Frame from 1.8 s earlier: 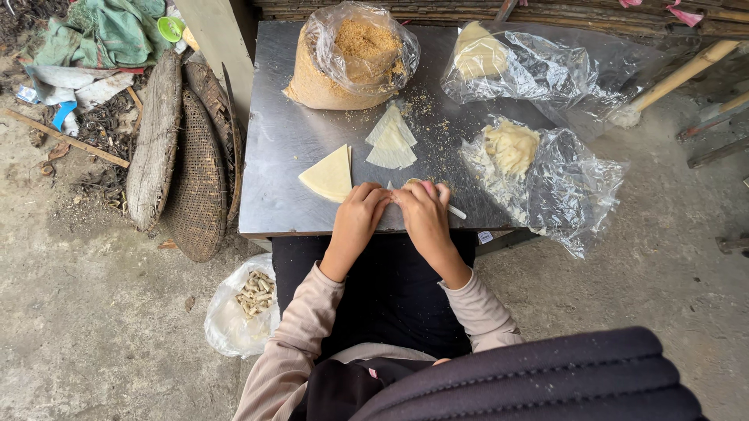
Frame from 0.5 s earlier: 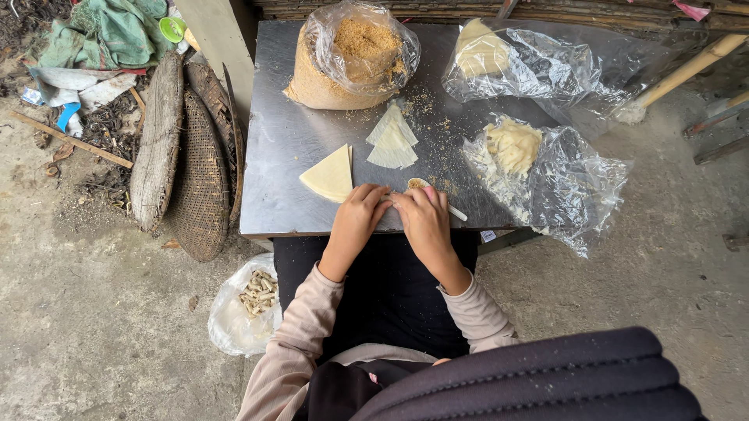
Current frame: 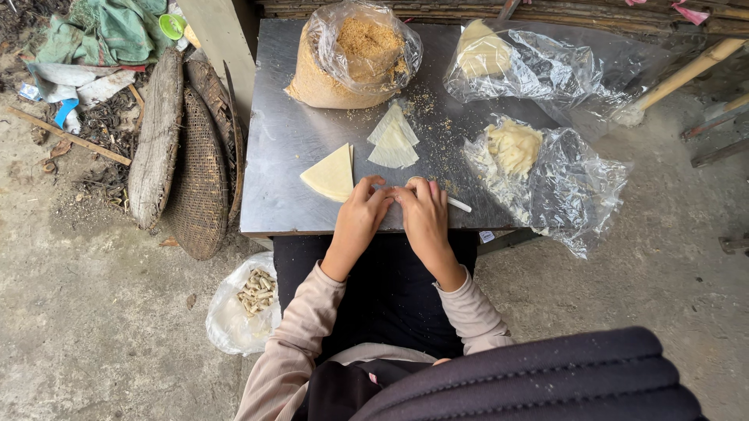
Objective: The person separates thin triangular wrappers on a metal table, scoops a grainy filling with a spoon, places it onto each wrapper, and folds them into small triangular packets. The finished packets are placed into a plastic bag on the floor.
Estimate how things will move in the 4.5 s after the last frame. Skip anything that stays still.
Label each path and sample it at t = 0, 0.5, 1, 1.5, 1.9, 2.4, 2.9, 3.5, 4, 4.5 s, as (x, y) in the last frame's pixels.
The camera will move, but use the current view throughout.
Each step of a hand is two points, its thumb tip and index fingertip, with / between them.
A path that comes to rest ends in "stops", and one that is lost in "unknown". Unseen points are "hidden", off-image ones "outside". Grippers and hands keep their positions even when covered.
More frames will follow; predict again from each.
white plastic spoon: (454, 202) (428, 196) (428, 186) (409, 146) (410, 147) (441, 137) stops
thin pastry wrapper with filling: (390, 191) (396, 192) (244, 312) hidden hidden hidden hidden hidden hidden hidden
thin triangular wrapper: (393, 152) (393, 152) (393, 152) (393, 152) (393, 152) (401, 153) (399, 147) (395, 144) (396, 170) (398, 178)
left hand: (389, 202)/(389, 193) (390, 195)/(393, 180) (249, 310)/(251, 310) (299, 229)/(298, 225) (372, 160)/(370, 156) (384, 155)/(384, 141) (386, 164)/(392, 154) (390, 154)/(388, 152) (387, 175)/(388, 171) (394, 194)/(393, 185)
right hand: (398, 199)/(396, 190) (447, 207)/(455, 191) (451, 194)/(451, 193) (428, 147)/(427, 144) (424, 156)/(420, 147) (451, 146)/(458, 135) (409, 159)/(413, 148) (398, 169)/(398, 153) (399, 180)/(399, 177) (400, 184)/(401, 181)

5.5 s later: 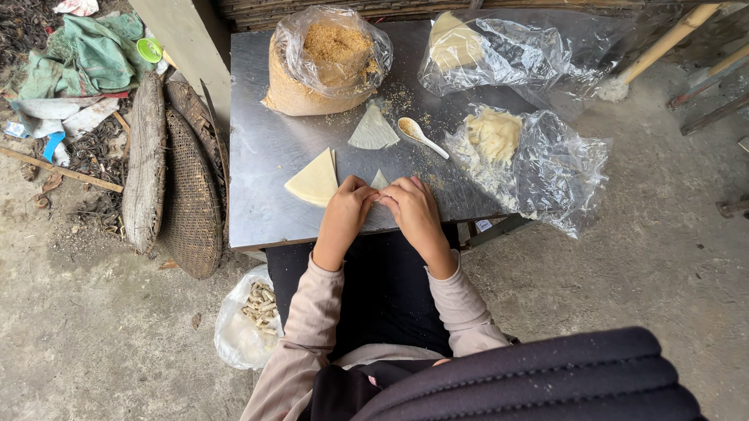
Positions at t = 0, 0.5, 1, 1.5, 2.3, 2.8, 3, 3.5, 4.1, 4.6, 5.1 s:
white plastic spoon: (421, 137) (421, 137) (421, 137) (421, 137) (421, 137) (421, 137) (421, 137) (408, 137) (332, 52) (372, 44) (383, 121)
thin triangular wrapper: (379, 187) (379, 187) (380, 186) (381, 188) (385, 182) (313, 226) (231, 294) hidden hidden hidden hidden
left hand: (375, 196)/(376, 191) (376, 194)/(374, 192) (375, 189)/(374, 186) (378, 191)/(375, 186) (378, 190)/(378, 173) (308, 239)/(307, 223) (234, 300)/(230, 292) (280, 244)/(281, 236) (350, 134)/(349, 128) (350, 142)/(359, 133) (352, 140)/(355, 135)
right hand: (382, 199)/(382, 192) (383, 195)/(378, 186) (382, 195)/(380, 182) (382, 194)/(382, 184) (390, 181)/(390, 163) (414, 176)/(416, 158) (425, 169)/(428, 153) (425, 138)/(427, 139) (342, 36)/(332, 35) (400, 38)/(393, 41) (401, 118)/(397, 117)

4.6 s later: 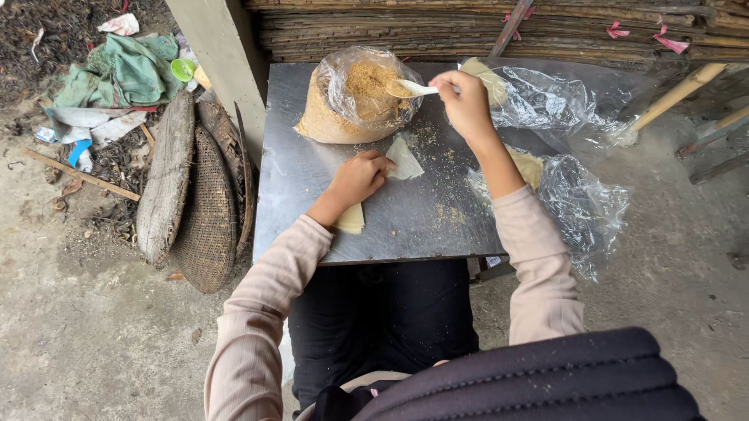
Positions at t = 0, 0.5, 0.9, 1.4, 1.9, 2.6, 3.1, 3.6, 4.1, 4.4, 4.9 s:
white plastic spoon: (417, 89) (426, 159) (435, 154) (477, 163) stops
thin triangular wrapper: (403, 161) (403, 161) (403, 161) (408, 164) (406, 162) (403, 157) (402, 153) (401, 151) (401, 149) (401, 147) (400, 143)
left hand: (382, 175)/(392, 167) (384, 173)/(388, 169) (389, 174)/(392, 163) (392, 183)/(399, 172) (398, 177)/(399, 172) (397, 166)/(397, 161) (393, 161)/(395, 159) (392, 159)/(396, 154) (395, 158)/(395, 152) (392, 155)/(395, 148) (391, 154)/(394, 144)
right hand: (440, 84)/(433, 86) (434, 156)/(430, 155) (441, 153)/(438, 151) (432, 186)/(433, 180) (413, 183)/(406, 167) (405, 160)/(404, 157) (405, 167)/(406, 156) (405, 162)/(406, 154) (406, 152)/(406, 149) stops

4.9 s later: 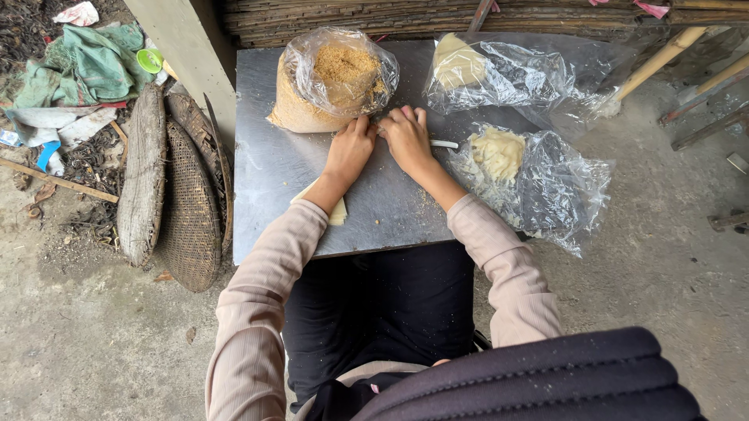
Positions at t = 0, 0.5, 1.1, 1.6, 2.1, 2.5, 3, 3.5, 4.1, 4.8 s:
thin triangular wrapper: (377, 124) (373, 123) (376, 119) (382, 131) (380, 133) (377, 123) (391, 118) (387, 152) (387, 207) (227, 357)
left hand: (368, 137)/(370, 126) (367, 142)/(365, 133) (364, 144)/(362, 135) (366, 147)/(362, 138) (368, 146)/(368, 133) (374, 144)/(376, 125) (387, 119)/(379, 119) (377, 151)/(374, 146) (377, 215)/(380, 199) (225, 345)/(229, 347)
right hand: (383, 131)/(382, 128) (389, 125)/(378, 119) (396, 132)/(383, 109) (401, 126)/(382, 115) (400, 136)/(380, 126) (398, 133)/(385, 119) (408, 119)/(400, 104) (404, 123)/(399, 114) (394, 214)/(389, 190) (377, 219)/(372, 212)

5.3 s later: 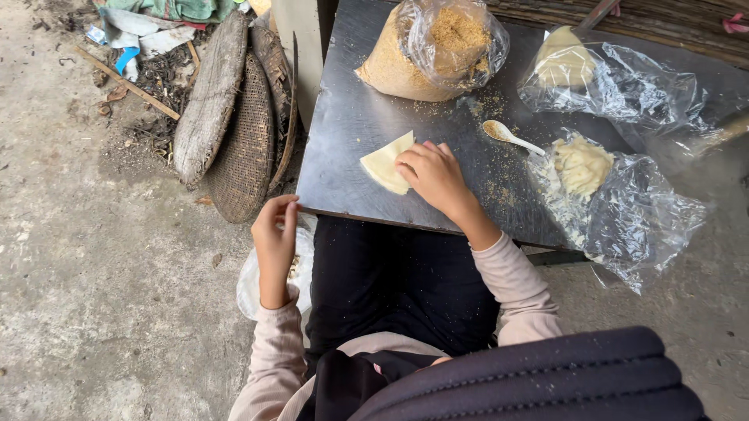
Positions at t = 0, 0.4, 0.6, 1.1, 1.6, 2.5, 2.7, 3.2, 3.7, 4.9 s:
thin triangular wrapper: (396, 161) (412, 163) (421, 169) (462, 154) (464, 132) (461, 124) (468, 124) (482, 120) stops
thin triangular wrapper: hidden hidden hidden (417, 175) (414, 175) (413, 171) (415, 170) (441, 181) (465, 138) (461, 156)
left hand: (293, 204)/(295, 199) (382, 166)/(378, 151) (382, 165)/(379, 154) (405, 179)/(401, 173) (402, 175)/(396, 172) (402, 170)/(395, 168) (405, 170)/(402, 159) (448, 175)/(433, 175) (450, 136)/(451, 131) (402, 196)/(406, 174)
right hand: (399, 172)/(400, 164) (421, 162)/(419, 157) (430, 170)/(427, 166) (479, 155)/(473, 152) (472, 146)/(472, 141) (466, 147)/(468, 138) (467, 156)/(468, 135) (449, 176)/(450, 169) (477, 142)/(478, 135) (481, 178)/(480, 166)

